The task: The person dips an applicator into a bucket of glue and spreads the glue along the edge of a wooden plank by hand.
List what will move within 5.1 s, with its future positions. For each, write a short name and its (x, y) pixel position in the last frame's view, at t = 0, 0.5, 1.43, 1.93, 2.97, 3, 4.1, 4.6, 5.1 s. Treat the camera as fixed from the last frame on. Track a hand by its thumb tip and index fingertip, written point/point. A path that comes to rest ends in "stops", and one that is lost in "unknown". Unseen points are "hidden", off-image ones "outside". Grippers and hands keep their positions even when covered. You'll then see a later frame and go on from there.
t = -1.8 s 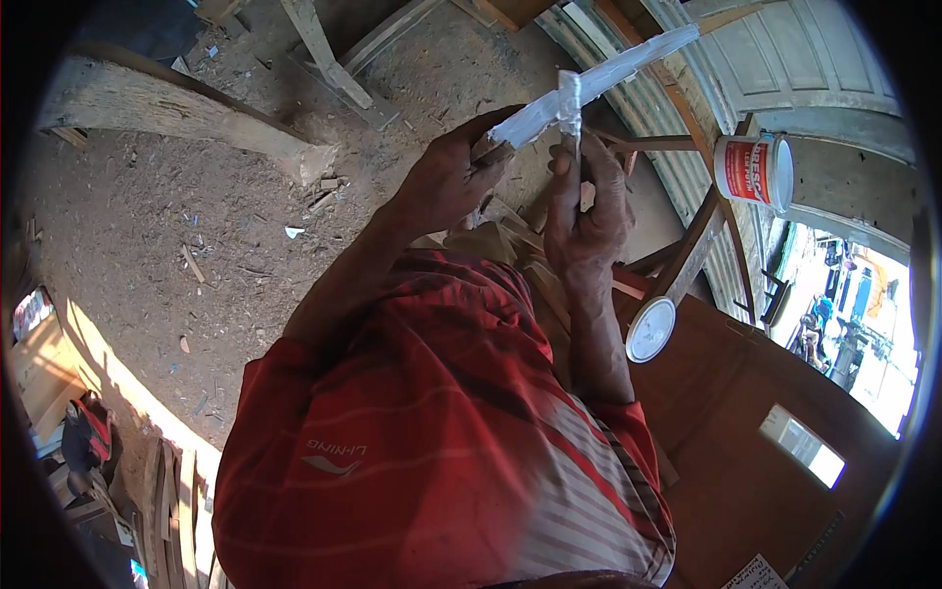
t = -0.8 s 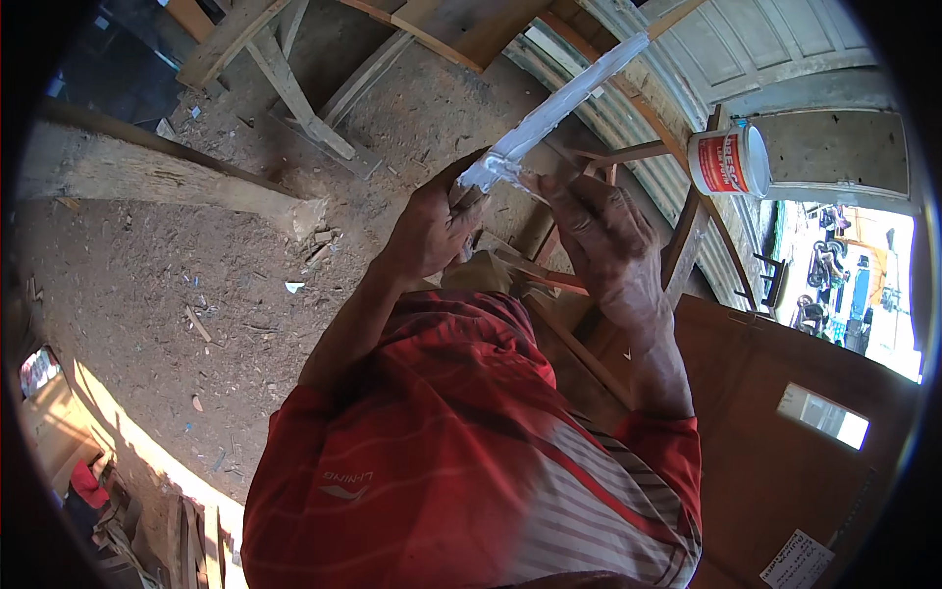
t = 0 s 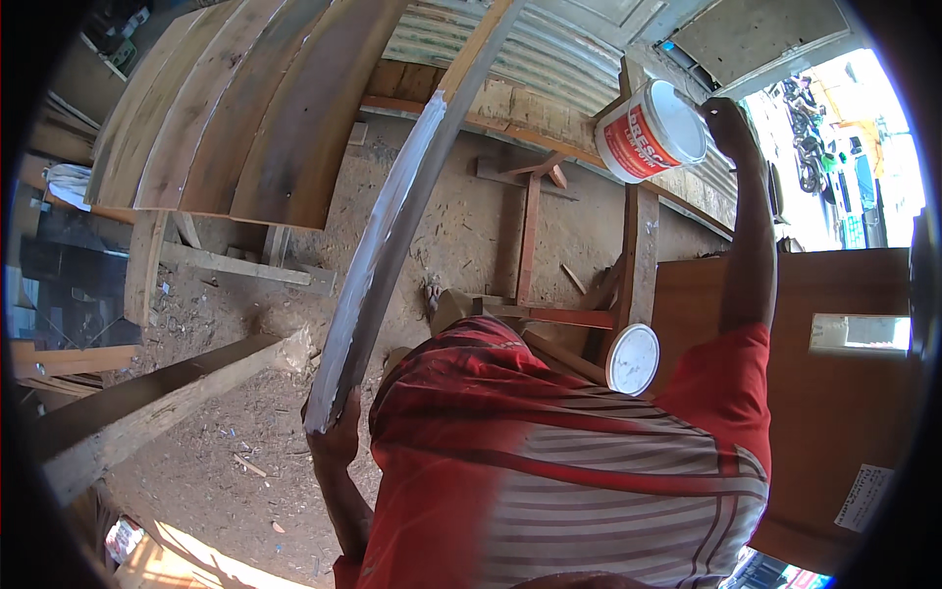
flat glue applicator stick: (692, 103) (691, 105) (691, 109) (552, 32) (498, 48) (495, 52) (479, 72) (467, 99) (468, 95)
left hand: (355, 396)/(341, 382) (343, 413)/(319, 399) (337, 408)/(307, 390) (351, 412)/(333, 396) (338, 405)/(318, 392) (336, 404)/(317, 391) (336, 398)/(322, 388) stops
right hand: (706, 109)/(701, 111) (643, 143)/(637, 130) (703, 114)/(700, 121) (579, 55)/(564, 46) (534, 66)/(515, 48) (530, 71)/(509, 53) (521, 83)/(491, 62) (512, 116)/(481, 93) (508, 113)/(483, 90)

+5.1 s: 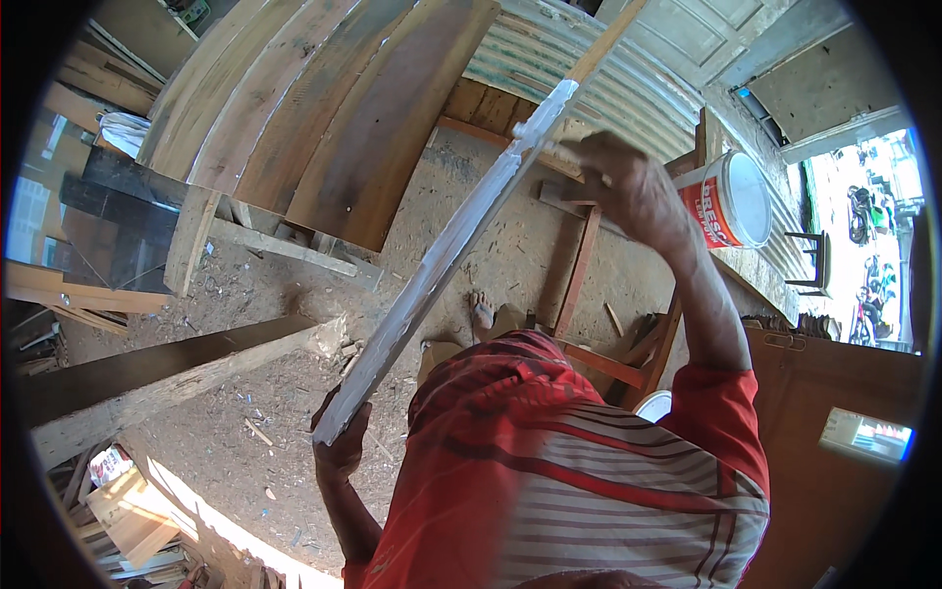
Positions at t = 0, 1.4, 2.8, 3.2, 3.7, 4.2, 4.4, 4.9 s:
long wooden plank: (468, 221) (474, 224) (472, 228) (473, 224) (476, 227) (480, 229) (477, 229) (465, 252)
flat glue applicator stick: (551, 146) (556, 148) (594, 95) (531, 167) (554, 137) (569, 133) (506, 210) (507, 222)
left hand: (365, 407)/(353, 391) (374, 413)/(361, 401) (371, 411)/(353, 384) (375, 409)/(362, 394) (377, 409)/(364, 391) (377, 407)/(364, 386) (378, 408)/(363, 382) (378, 408)/(367, 371)
right hand: (589, 174)/(567, 144) (599, 179)/(579, 149) (619, 124)/(608, 102) (584, 190)/(554, 164) (593, 173)/(578, 148) (604, 163)/(584, 137) (557, 241)/(530, 210) (553, 258)/(526, 225)

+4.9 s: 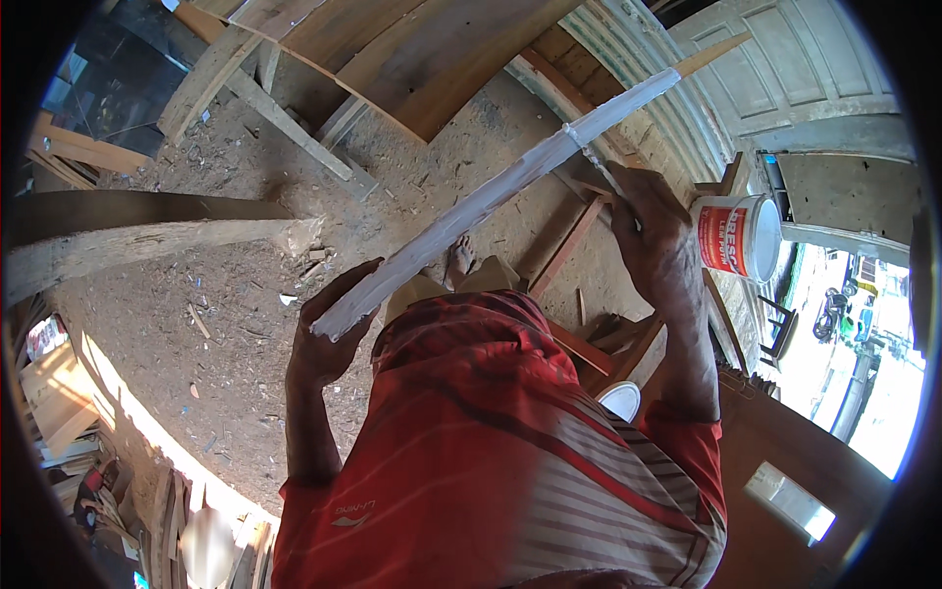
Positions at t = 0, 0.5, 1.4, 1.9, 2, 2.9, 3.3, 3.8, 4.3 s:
long wooden plank: (523, 174) (515, 174) (514, 178) (521, 148) (513, 141) (499, 135) (482, 122) (480, 139) (495, 147)
flat glue applicator stick: (593, 156) (582, 164) (611, 167) (780, 214) (805, 235) (774, 241) (764, 243) (785, 189) (700, 96)
left hand: (369, 311)/(371, 265) (372, 308)/(374, 264) (380, 308)/(373, 274) (358, 303)/(347, 282) (359, 304)/(345, 289) (324, 310)/(297, 285) (295, 322)/(258, 289) (278, 318)/(247, 292) (277, 323)/(257, 302)
right hand: (621, 207)/(613, 165) (603, 221)/(597, 182) (623, 221)/(621, 179) (775, 240)/(782, 216) (803, 254)/(804, 244) (718, 256)/(717, 245) (768, 247)/(763, 258) (789, 217)/(779, 206) (713, 126)/(707, 106)

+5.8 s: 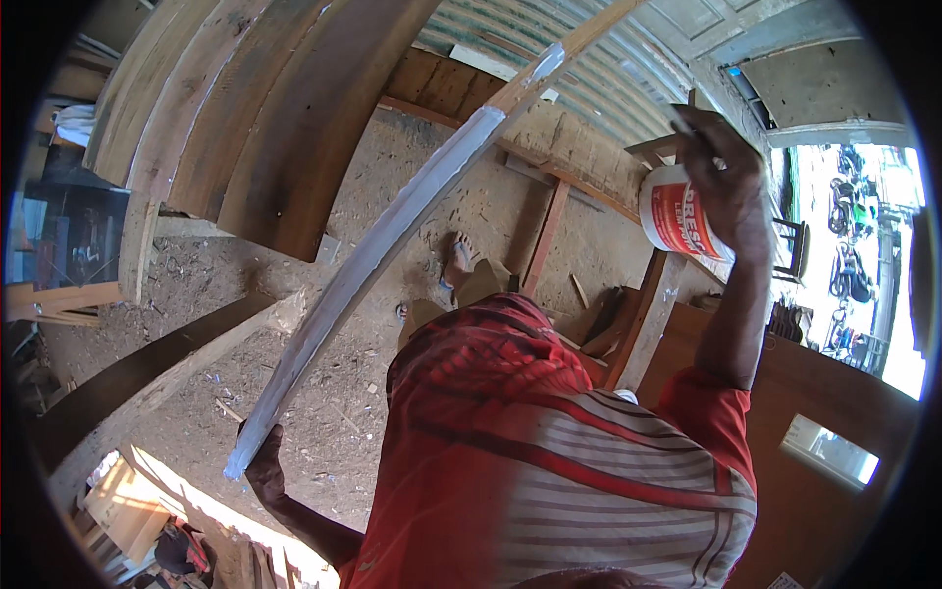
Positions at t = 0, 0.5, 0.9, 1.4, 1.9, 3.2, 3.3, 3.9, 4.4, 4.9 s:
long wooden plank: (415, 203) (392, 184) (387, 186) (401, 169) (411, 181) stops
flat glue applicator stick: (653, 93) (711, 203) (721, 209) (735, 217) (726, 173) (558, 89) (584, 69) (577, 69) (556, 89) (591, 75)
left hand: (271, 432)/(258, 423) (263, 429)/(237, 412) (260, 429)/(240, 415) (259, 406)/(237, 391) (256, 417)/(233, 399) (268, 423)/(246, 410) stops
right hand: (686, 141)/(676, 114) (708, 210)/(706, 206) (677, 215)/(678, 210) (745, 232)/(741, 234) (739, 211)/(731, 187) (606, 130)/(579, 94) (617, 111)/(595, 77) (611, 104)/(597, 78) (598, 118)/(585, 95) (619, 109)/(610, 88)

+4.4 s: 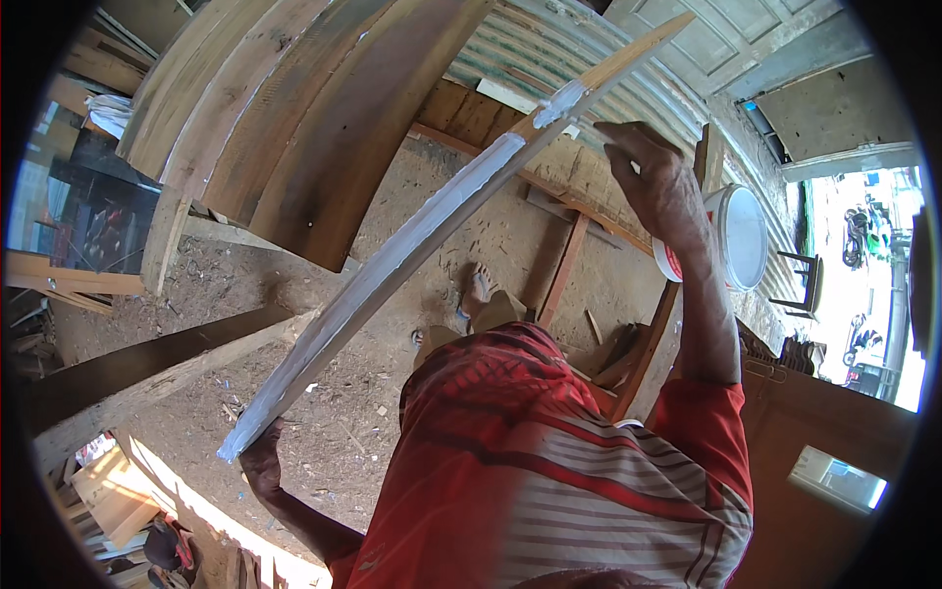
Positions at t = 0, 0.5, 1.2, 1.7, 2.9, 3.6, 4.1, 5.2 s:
flat glue applicator stick: (577, 121) (610, 109) (601, 106) (585, 126) (569, 127) (574, 122) (581, 67) (580, 118)
right hand: (615, 148)/(604, 127) (635, 141)/(627, 120) (625, 134)/(616, 113) (614, 158)/(607, 136) (599, 167)/(590, 137) (609, 155)/(597, 129) (619, 90)/(607, 71) (611, 156)/(601, 132)

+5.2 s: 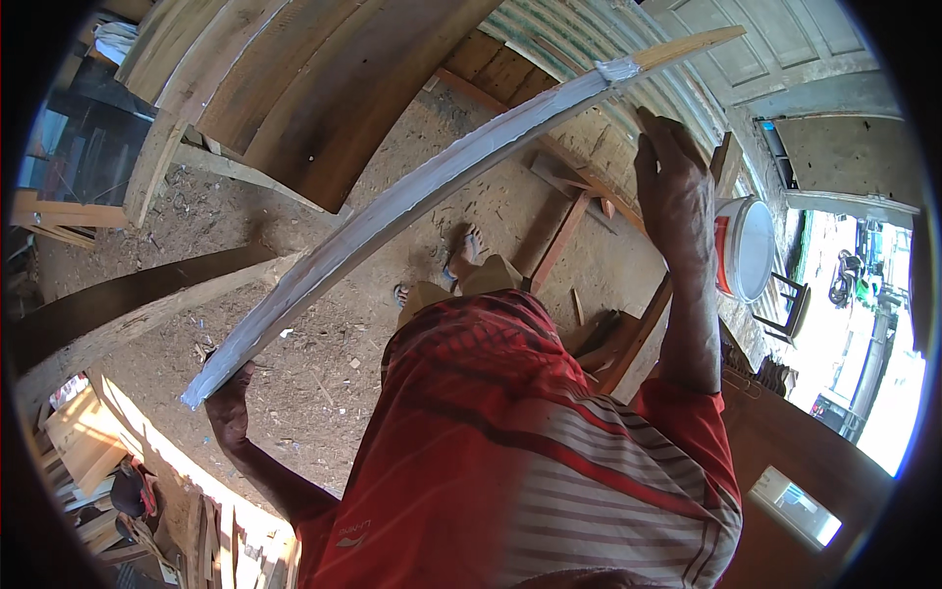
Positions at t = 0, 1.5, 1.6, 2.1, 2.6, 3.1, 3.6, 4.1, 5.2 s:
long wooden plank: (437, 177) (427, 175) (420, 161) (421, 162) (411, 153) (411, 159) (437, 162) stops
flat glue applicator stick: (624, 94) (553, 169) (727, 159) (741, 216) (746, 246) (767, 219) (630, 96) (594, 109) (552, 136)
left hand: (243, 369)/(226, 351) (232, 394)/(214, 355) (234, 380)/(212, 353) (241, 367)/(212, 345) (238, 367)/(206, 342) (241, 360)/(206, 336) (251, 366)/(223, 346) stops
right hand: (649, 139)/(643, 113) (615, 201)/(600, 162) (735, 205)/(735, 179) (716, 250)/(721, 240) (754, 259)/(748, 260) (775, 248)/(765, 231) (668, 136)/(659, 108) (641, 151)/(627, 119) (603, 176)/(592, 139)

